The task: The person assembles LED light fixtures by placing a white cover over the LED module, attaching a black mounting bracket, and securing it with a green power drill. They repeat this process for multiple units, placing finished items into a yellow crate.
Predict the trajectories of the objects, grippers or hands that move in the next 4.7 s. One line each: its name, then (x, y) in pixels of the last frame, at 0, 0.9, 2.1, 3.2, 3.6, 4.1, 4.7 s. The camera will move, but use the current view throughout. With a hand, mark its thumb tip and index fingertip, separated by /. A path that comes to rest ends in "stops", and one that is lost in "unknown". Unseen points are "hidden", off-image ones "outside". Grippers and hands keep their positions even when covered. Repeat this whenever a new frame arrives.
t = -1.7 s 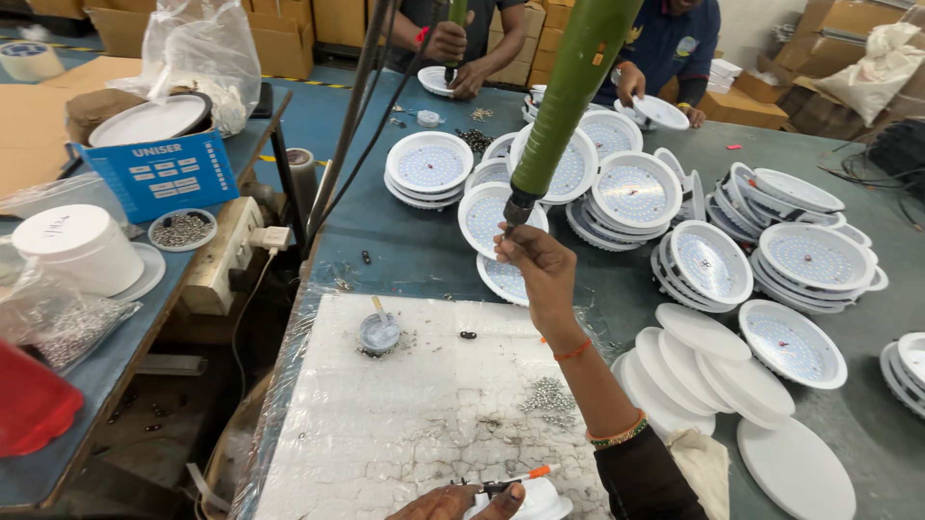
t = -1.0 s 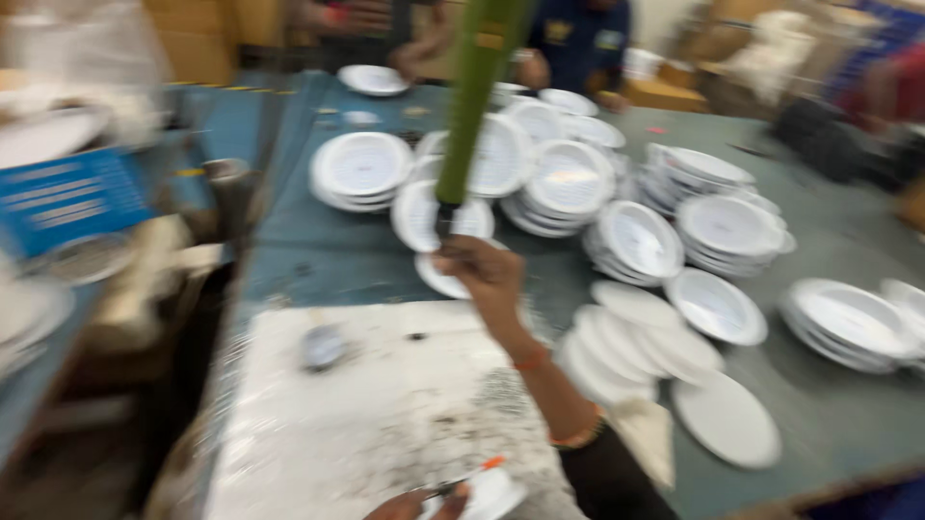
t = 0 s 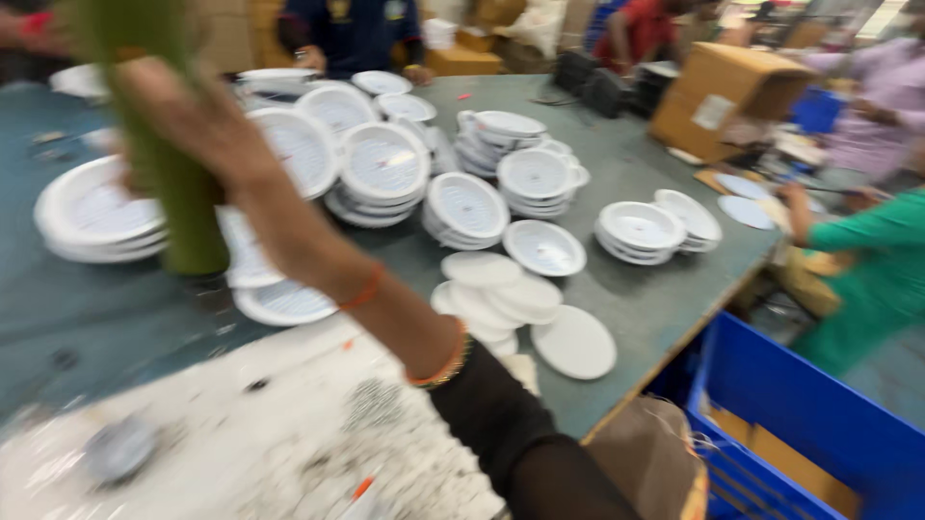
green power drill: (166, 144) (368, 388) (341, 393) (281, 267) stops
round white light fixture with cover: (361, 508) (316, 452) (303, 443) (325, 456) (366, 439) (350, 435) (332, 425)
left hand: (345, 502)/(334, 463) (341, 450)/(330, 423) (328, 438)/(320, 411) (295, 468)/(226, 483) (369, 455)/(325, 435) (364, 446)/(341, 415) (360, 428)/(330, 390)
right hand: (204, 125)/(163, 104) (377, 354)/(369, 369) (344, 369)/(345, 383) (367, 443)/(362, 415) (391, 438)/(373, 413) (371, 438)/(357, 411) (359, 419)/(350, 398)

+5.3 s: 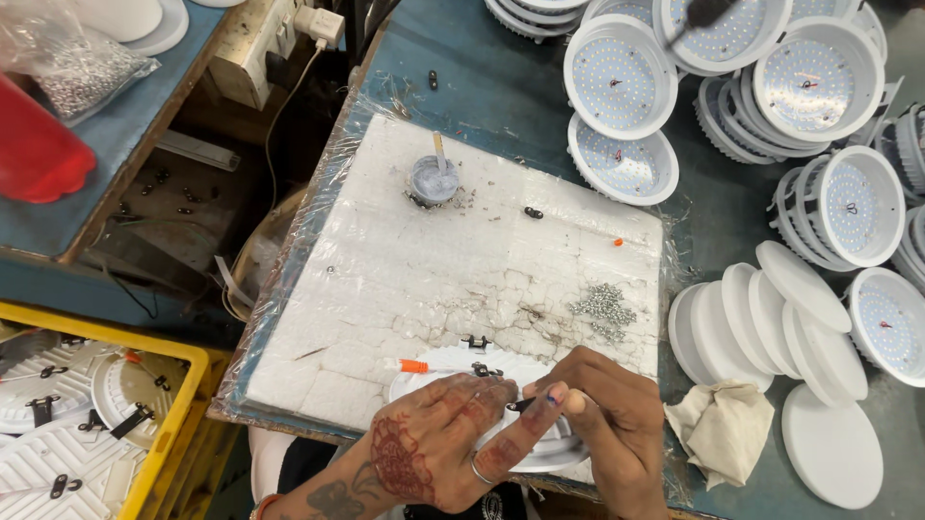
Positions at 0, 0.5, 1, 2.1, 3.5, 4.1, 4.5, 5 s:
green power drill: (704, 12) (704, 12) (704, 12) (704, 12) outside outside outside hidden
round white light fixture with cover: (491, 409) (509, 399) (523, 438) (518, 454) (542, 467) (541, 490) (552, 488) (550, 496)
left hand: (518, 434)/(546, 390) (526, 449)/(542, 387) (518, 488)/(541, 430) (543, 500)/(548, 430) (564, 510)/(576, 445) outside/(581, 464) outside/(588, 461) outside/(585, 469)
right hand: (567, 393)/(540, 395) (586, 396)/(552, 394) (652, 371)/(648, 357) (652, 307)/(649, 286) (701, 318)/(700, 285) (737, 284)/(742, 249) (757, 272)/(768, 235) (783, 242)/(789, 199)

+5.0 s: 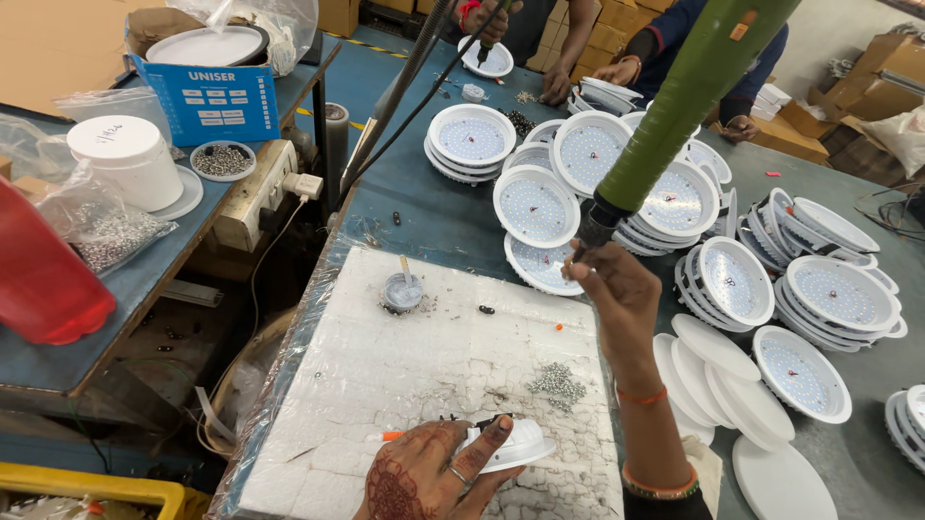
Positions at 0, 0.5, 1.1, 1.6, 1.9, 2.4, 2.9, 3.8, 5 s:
green power drill: (676, 108) (641, 92) (612, 312) (520, 336) (528, 345) (511, 338) (510, 344) hidden hidden
round white light fixture with cover: (488, 446) (487, 445) (470, 422) (455, 426) (456, 424) (458, 422) (455, 429) (502, 388) outside
left hand: (510, 480)/(505, 419) (509, 480)/(502, 420) (467, 433)/(450, 371) (459, 430)/(448, 365) (460, 427)/(448, 364) (461, 426)/(456, 366) (464, 433)/(465, 374) (473, 445)/(451, 400) outside
right hand: (574, 269)/(577, 251) (694, 68)/(609, 79) (700, 245)/(663, 258) (597, 307)/(565, 292) (615, 314)/(585, 305) (580, 302)/(555, 299) (564, 298)/(541, 309) unknown

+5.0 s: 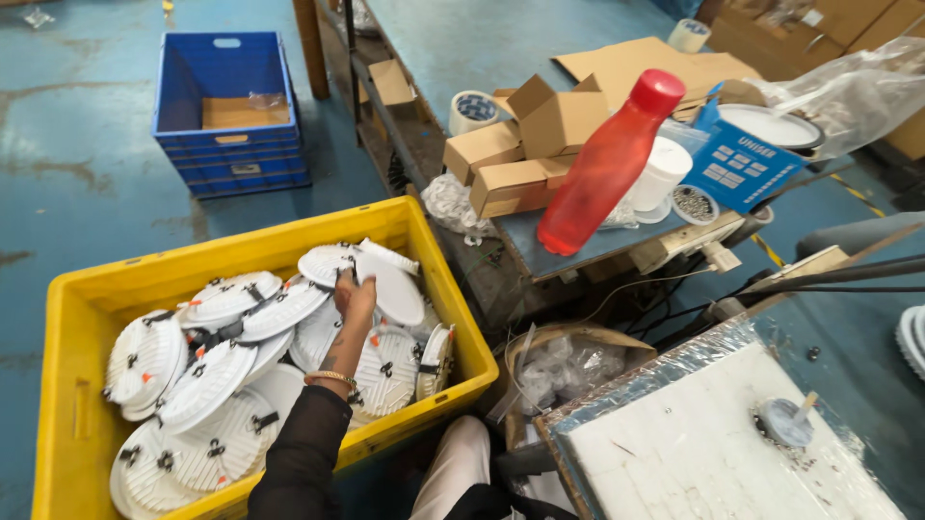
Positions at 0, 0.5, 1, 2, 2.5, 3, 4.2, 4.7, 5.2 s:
round white light fixture with cover: (384, 286) (415, 315) stops
left hand: (377, 248)/(355, 235) (479, 344)/(475, 336) (671, 511)/(675, 489) outside outside outside outside outside outside

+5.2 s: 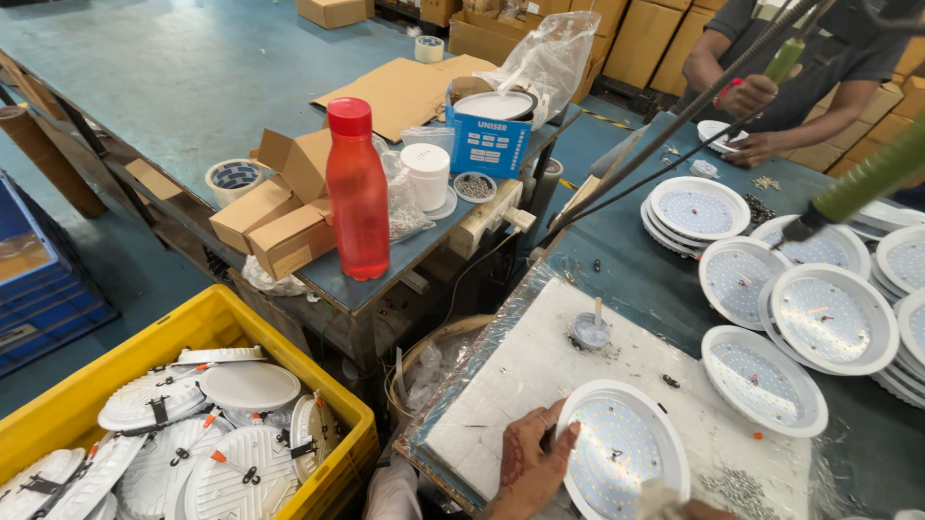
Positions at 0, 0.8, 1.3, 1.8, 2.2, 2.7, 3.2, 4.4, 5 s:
white round cover: outside outside outside outside outside (752, 504) (656, 496) (641, 446) (626, 450)
cream cloth rag: (659, 500) outside (820, 422) (871, 438) stops
left hand: (577, 423)/(572, 396) (552, 395)/(572, 404) (581, 401)/(574, 386) (572, 404)/(571, 390) (568, 418)/(566, 407) (622, 451)/(614, 408) (628, 463)/(603, 410) (617, 457)/(605, 380) (591, 493)/(606, 400)
right hand: (660, 493)/(664, 478) outside (837, 426)/(820, 404) outside outside outside outside/(720, 479) (699, 506)/(707, 449) outside/(686, 458)

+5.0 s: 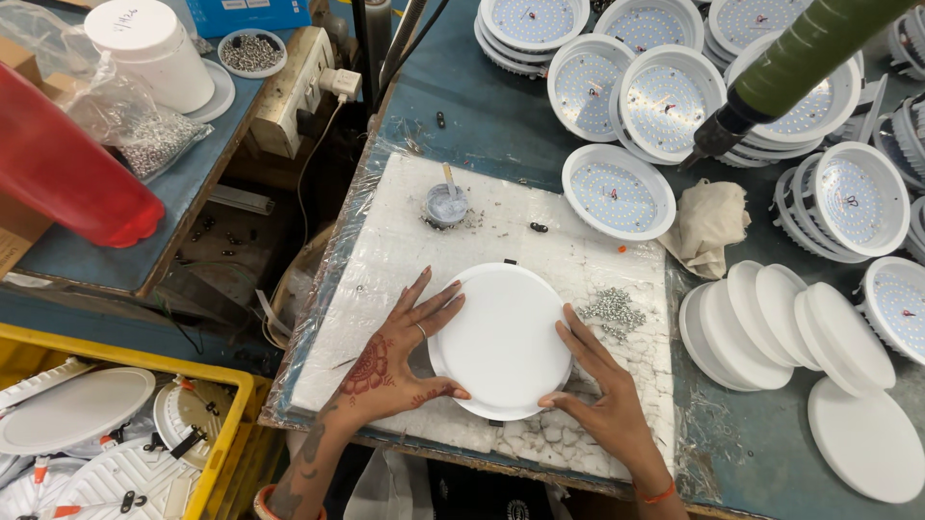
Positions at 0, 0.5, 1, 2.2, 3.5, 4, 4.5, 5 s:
round white LED module housing: (500, 344) (502, 329) (506, 309) (545, 353) (570, 405) (561, 384) (563, 390) (571, 396)
white round cover: (500, 339) (502, 324) (506, 306) (549, 372) (578, 432) (573, 409) (575, 418) (582, 422)
left hand: (470, 406)/(466, 302) (474, 393)/(465, 290) (499, 342)/(474, 257) (560, 382)/(532, 326) (558, 423)/(591, 371) (560, 406)/(590, 361) (554, 413)/(595, 373) (565, 414)/(599, 381)
right hand: (539, 409)/(555, 326) (537, 395)/(558, 309) (543, 349)/(564, 280) (572, 381)/(599, 337) (607, 364)/(598, 391) (560, 406)/(576, 356) (564, 398)/(576, 356) (580, 419)/(579, 360)

